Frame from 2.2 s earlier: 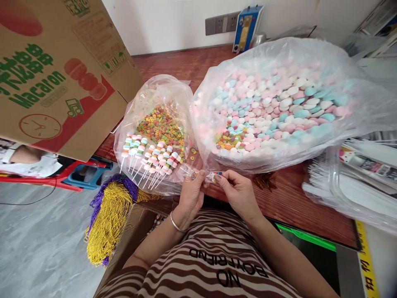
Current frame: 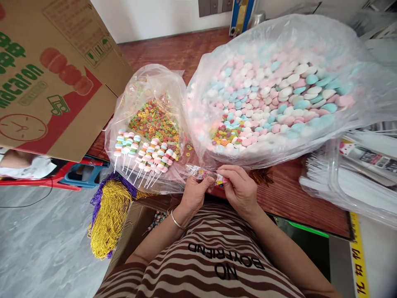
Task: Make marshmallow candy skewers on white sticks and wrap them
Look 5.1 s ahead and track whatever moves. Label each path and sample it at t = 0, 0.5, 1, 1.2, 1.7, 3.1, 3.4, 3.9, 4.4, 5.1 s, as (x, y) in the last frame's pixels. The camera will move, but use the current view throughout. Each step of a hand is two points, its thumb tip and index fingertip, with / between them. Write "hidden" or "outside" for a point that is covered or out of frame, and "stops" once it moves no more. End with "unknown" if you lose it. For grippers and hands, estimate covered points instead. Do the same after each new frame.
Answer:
clear printed candy wrapper: (205, 175) (197, 171) (151, 180) (106, 196) (105, 193) (175, 156) (176, 157) (181, 157) (186, 150) (198, 149)
marshmallow skewer on white stick: hidden hidden hidden hidden (136, 157) (212, 165) (214, 164) (209, 170) (204, 169) (207, 160)
left hand: (214, 176)/(210, 183) (202, 166)/(199, 172) (148, 172)/(149, 180) (109, 190)/(113, 197) (105, 185)/(110, 190) (176, 153)/(171, 155) (177, 154)/(169, 155) (186, 148)/(183, 149) (187, 136)/(194, 138) (204, 141)/(209, 143)
right hand: (224, 176)/(213, 173) (225, 175)/(221, 171) (184, 169)/(179, 168) (144, 165)/(144, 169) (132, 157)/(131, 154) (250, 188)/(245, 185) (250, 186)/(245, 194) (242, 192)/(236, 188) (231, 192)/(224, 203) (227, 181)/(222, 193)

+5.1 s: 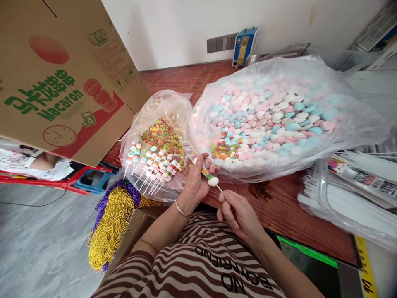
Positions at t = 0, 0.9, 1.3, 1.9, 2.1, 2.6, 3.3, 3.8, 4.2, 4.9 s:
clear printed candy wrapper: (198, 161) (198, 165) (199, 164) (202, 164) (202, 164) (207, 163) (207, 166) (209, 166) (212, 158) (205, 166)
marshmallow skewer on white stick: (205, 171) (205, 177) (206, 173) (209, 172) (209, 173) (211, 170) (211, 171) (213, 172) (217, 167) (211, 173)
left hand: (203, 154)/(208, 156) (193, 149)/(201, 155) (204, 152)/(208, 156) (207, 152)/(212, 156) (207, 152)/(212, 158) (208, 151)/(210, 151) (209, 155)/(210, 154) (214, 157)/(211, 159) (216, 158)/(221, 158) (206, 151)/(211, 159)
right hand: (223, 191)/(218, 202) (219, 193)/(217, 204) (218, 193)/(216, 191) (224, 189)/(221, 195) (223, 187)/(218, 197) (224, 186)/(220, 189) (222, 187)/(216, 194) (222, 189)/(220, 192) (227, 179)/(223, 187) (219, 193)/(212, 182)

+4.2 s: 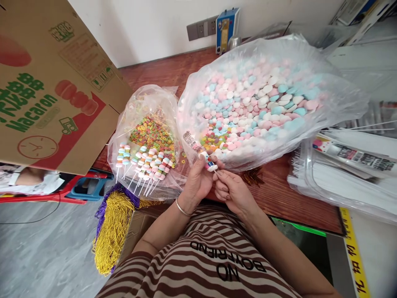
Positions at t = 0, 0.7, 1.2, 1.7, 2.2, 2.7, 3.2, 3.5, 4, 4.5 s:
clear printed candy wrapper: (200, 151) (194, 160) (201, 155) (208, 147) (208, 157) (205, 159) (201, 158) (201, 159) (193, 163) (203, 157)
marshmallow skewer on white stick: (207, 160) (201, 167) (205, 161) (211, 153) (212, 162) (209, 164) (204, 164) (204, 163) (198, 167) (206, 162)
left hand: (203, 151)/(210, 151) (194, 145)/(200, 153) (202, 150)/(210, 156) (218, 167)/(219, 175) (225, 178)/(220, 193) (219, 178)/(215, 182) (214, 176)/(214, 181) (216, 174)/(214, 174) (213, 179)/(222, 175) (218, 176)/(217, 177)
right hand: (217, 171)/(215, 180) (211, 185)/(203, 176) (216, 179)/(212, 179) (223, 176)/(219, 179) (226, 179)/(218, 172) (221, 184)/(217, 188) (212, 186)/(210, 191) (215, 185)/(216, 169) (215, 182)/(210, 180) (217, 184)/(214, 192)

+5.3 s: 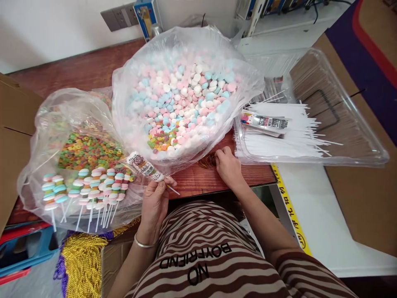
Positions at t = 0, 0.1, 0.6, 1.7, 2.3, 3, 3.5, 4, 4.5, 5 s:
clear printed candy wrapper: (146, 168) (146, 168) (171, 166) (182, 159) (191, 161) (179, 157) (183, 158) (174, 156) (178, 158) (180, 157)
marshmallow skewer on white stick: (151, 172) (151, 172) (170, 170) (180, 164) (189, 165) (178, 162) (181, 163) (174, 162) (177, 162) (178, 162)
gold twist tie: hidden hidden (212, 164) (177, 175) (180, 176) (178, 174) (177, 174) (174, 174) stops
left hand: (164, 182)/(166, 182) (165, 181)/(166, 181) (170, 179)/(174, 184) (176, 172)/(178, 174) (179, 179)/(184, 176) (177, 175)/(181, 173) (177, 176)/(181, 172) (174, 175)/(178, 173) (174, 175)/(178, 172) (171, 178)/(174, 173)
right hand: (218, 157)/(216, 158) (219, 157)/(216, 158) (218, 164)/(213, 162) (184, 175)/(183, 178) (179, 179)/(183, 177) (178, 176)/(182, 181) (177, 174)/(182, 180) (173, 179)/(180, 174) (172, 175)/(179, 179) (173, 176)/(178, 180)

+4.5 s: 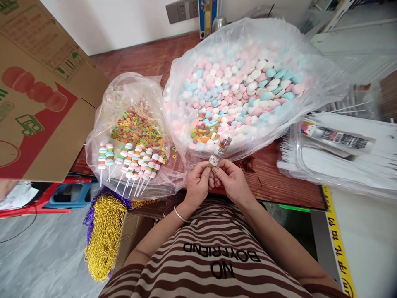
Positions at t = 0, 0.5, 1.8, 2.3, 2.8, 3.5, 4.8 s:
clear printed candy wrapper: (220, 151) (222, 152) (190, 188) hidden hidden hidden hidden
marshmallow skewer on white stick: (217, 156) (218, 156) (193, 191) hidden hidden hidden hidden
gold twist tie: (212, 167) (211, 167) (206, 207) hidden hidden hidden hidden
clear printed candy wrapper: (336, 136) (336, 136) (336, 136) (336, 136) (336, 136) (315, 124) (192, 171)
left hand: (213, 167)/(215, 166) (207, 169)/(210, 165) (154, 187)/(224, 175) unknown
right hand: (213, 167)/(216, 173) (212, 168)/(213, 173) (209, 203)/(210, 212) (170, 205)/(166, 200) (288, 177)/(280, 183) (306, 132)/(314, 139) (211, 171)/(204, 162)

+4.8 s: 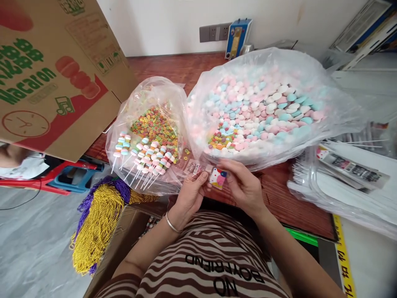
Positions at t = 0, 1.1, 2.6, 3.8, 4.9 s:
clear printed candy wrapper: (207, 173) (197, 170) (190, 169) (197, 165) (194, 158)
left hand: (210, 173)/(209, 175) (205, 168)/(199, 174) (187, 163)/(189, 176) (200, 159)/(199, 167) (201, 154)/(202, 162)
right hand: (226, 176)/(221, 166) (210, 169)/(214, 178) (205, 165)/(201, 168) (211, 168)/(216, 179) (219, 156)/(216, 172)

